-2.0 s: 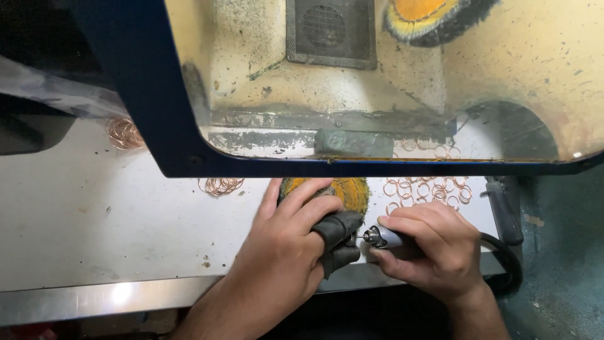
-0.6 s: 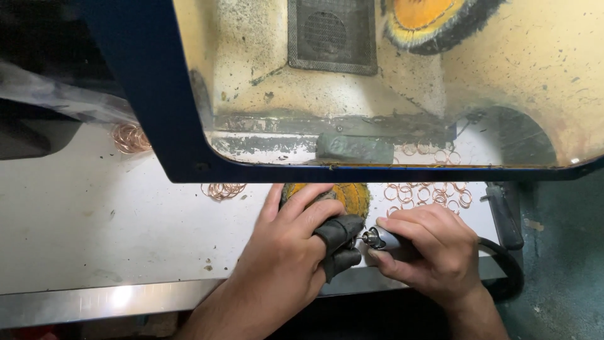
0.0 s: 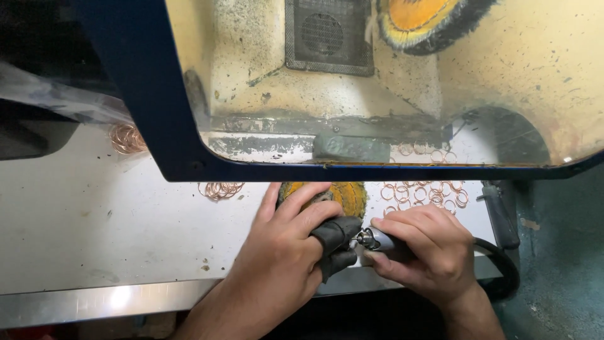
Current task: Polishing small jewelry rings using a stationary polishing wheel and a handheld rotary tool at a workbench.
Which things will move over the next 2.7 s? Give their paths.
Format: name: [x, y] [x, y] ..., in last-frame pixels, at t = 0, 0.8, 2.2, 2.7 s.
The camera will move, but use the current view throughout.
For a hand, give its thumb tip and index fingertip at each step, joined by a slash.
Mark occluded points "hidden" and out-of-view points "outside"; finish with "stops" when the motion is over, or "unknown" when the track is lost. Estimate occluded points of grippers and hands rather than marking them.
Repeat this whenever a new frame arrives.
handheld rotary tool: [385, 242] [389, 244] [436, 227] [434, 227]
left hand: [318, 258]/[327, 251] [315, 261]/[329, 251] [345, 258]/[338, 240] [347, 258]/[341, 223]
right hand: [367, 254]/[378, 221] [372, 254]/[381, 224] [415, 235]/[440, 211] [411, 236]/[437, 214]

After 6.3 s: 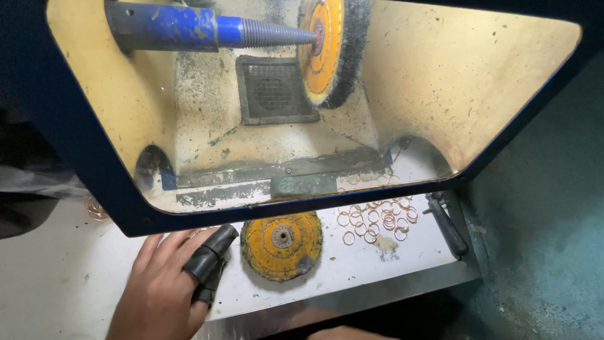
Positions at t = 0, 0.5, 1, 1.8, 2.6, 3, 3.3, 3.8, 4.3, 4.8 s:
small rose-gold ring: hidden hidden hidden hidden [302, 243] [298, 245] [298, 245] [301, 242] [309, 262] [294, 267]
left hand: [201, 287]/[218, 230] [184, 271]/[192, 229] [187, 283]/[201, 230] [294, 301]/[301, 263] [293, 303]/[298, 270] [268, 299]/[268, 254] [286, 282]/[286, 255] [281, 285]/[282, 263] [288, 281]/[282, 256] [295, 279]/[280, 259]

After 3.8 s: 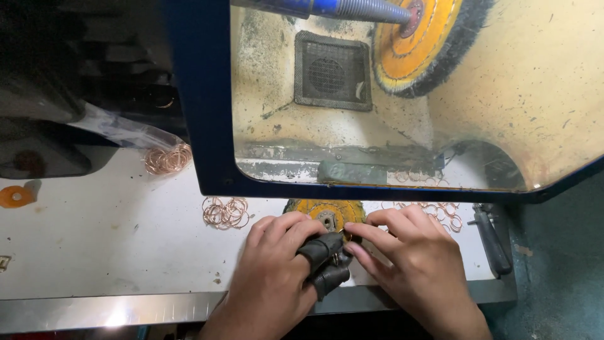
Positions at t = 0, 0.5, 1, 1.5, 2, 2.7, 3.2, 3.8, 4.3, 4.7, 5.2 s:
small rose-gold ring: [345, 234] [354, 256] [338, 258] [341, 257] [342, 258] [339, 258] [341, 257] [341, 256] [337, 255] stops
left hand: [320, 273]/[323, 251] [330, 270]/[327, 245] [339, 270]/[325, 247] [337, 268]/[326, 247] [331, 274]/[320, 258] [321, 278]/[323, 255] [338, 267]/[331, 249] [335, 265]/[329, 250] [330, 266]/[321, 248] [315, 258]/[323, 240] [316, 263]/[318, 257]
right hand: [349, 243]/[349, 226] [361, 258]/[362, 252] [353, 264]/[340, 253] [351, 257]/[362, 241] [355, 258]/[364, 242] [345, 271]/[357, 250] [351, 265]/[362, 247] [348, 266]/[357, 240] [363, 264]/[368, 245] [365, 271]/[349, 254] [370, 285]/[347, 257]

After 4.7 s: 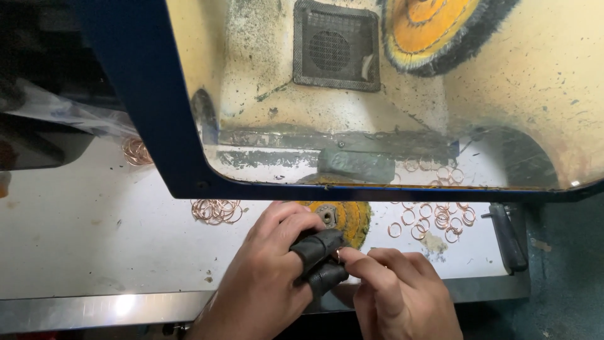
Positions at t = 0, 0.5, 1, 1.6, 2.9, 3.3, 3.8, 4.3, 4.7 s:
small rose-gold ring: [338, 255] [335, 257] [333, 257] [331, 260] [337, 258] [340, 232] [345, 203] stops
left hand: [313, 259]/[322, 240] [314, 265]/[317, 258] [317, 264]/[321, 248] [317, 264]/[316, 259] [324, 270]/[323, 248] [317, 268]/[318, 255] [331, 274]/[315, 255] [312, 270]/[318, 240] [329, 274]/[317, 247]
right hand: [368, 274]/[351, 257] [373, 289]/[348, 260] [369, 270]/[361, 256] [334, 272]/[333, 263] [337, 267]/[336, 267] [351, 216]/[355, 208] [446, 202]/[440, 185] [470, 199]/[473, 204] [445, 198]/[433, 177]

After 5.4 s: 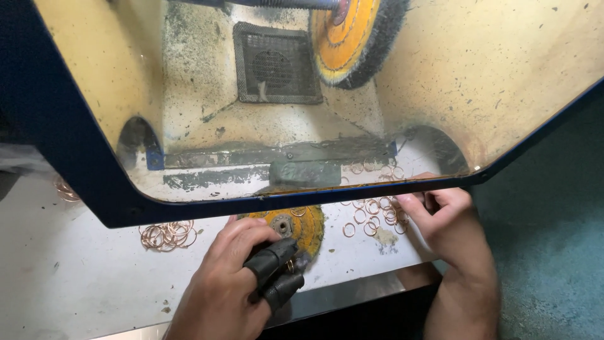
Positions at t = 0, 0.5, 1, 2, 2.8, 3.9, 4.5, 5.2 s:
small rose-gold ring: [291, 265] [290, 267] [291, 268] [293, 265] [294, 265] [296, 269] [283, 211] [283, 211]
small rose-gold ring: hidden [303, 260] [297, 263] [296, 263] [295, 263] [299, 267] [312, 205] [300, 206]
left hand: [279, 277]/[276, 247] [281, 276]/[280, 252] [264, 279]/[275, 265] [268, 280]/[275, 264] [270, 282]/[277, 269] [273, 283]/[275, 275] [239, 258]/[237, 241] [252, 310]/[246, 293]
right hand: [403, 196]/[419, 214] [312, 266]/[311, 261] [302, 269]/[300, 263] [305, 255]/[300, 248] [299, 275]/[293, 267] [295, 277]/[302, 274] [315, 219]/[317, 216] [305, 209]/[304, 198]

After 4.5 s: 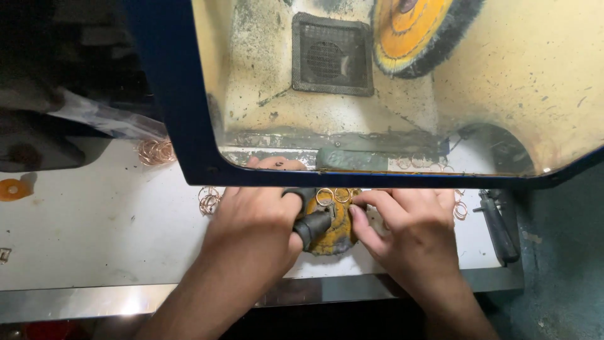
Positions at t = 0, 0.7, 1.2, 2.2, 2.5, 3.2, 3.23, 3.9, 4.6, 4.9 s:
small rose-gold ring: [342, 195] [339, 192] [346, 228] [349, 230] [347, 230] [347, 230] [347, 230] [351, 248] [358, 247] [339, 247]
small rose-gold ring: [354, 195] [343, 192] [344, 232] [338, 248] stops
left hand: [280, 235]/[280, 219] [289, 283]/[285, 267] [294, 282]/[292, 253] [336, 260]/[329, 232] [339, 262]/[328, 238] [327, 260]/[320, 248] [328, 260]/[321, 248] [323, 264]/[319, 252] stops
right hand: [355, 208]/[358, 205] [347, 195]/[348, 185] [354, 250]/[353, 234] [337, 240]/[353, 218] [353, 241]/[351, 219] [353, 243]/[352, 218] [353, 242]/[352, 219] [353, 255]/[349, 241] [363, 237]/[356, 231] [342, 241]/[345, 234]

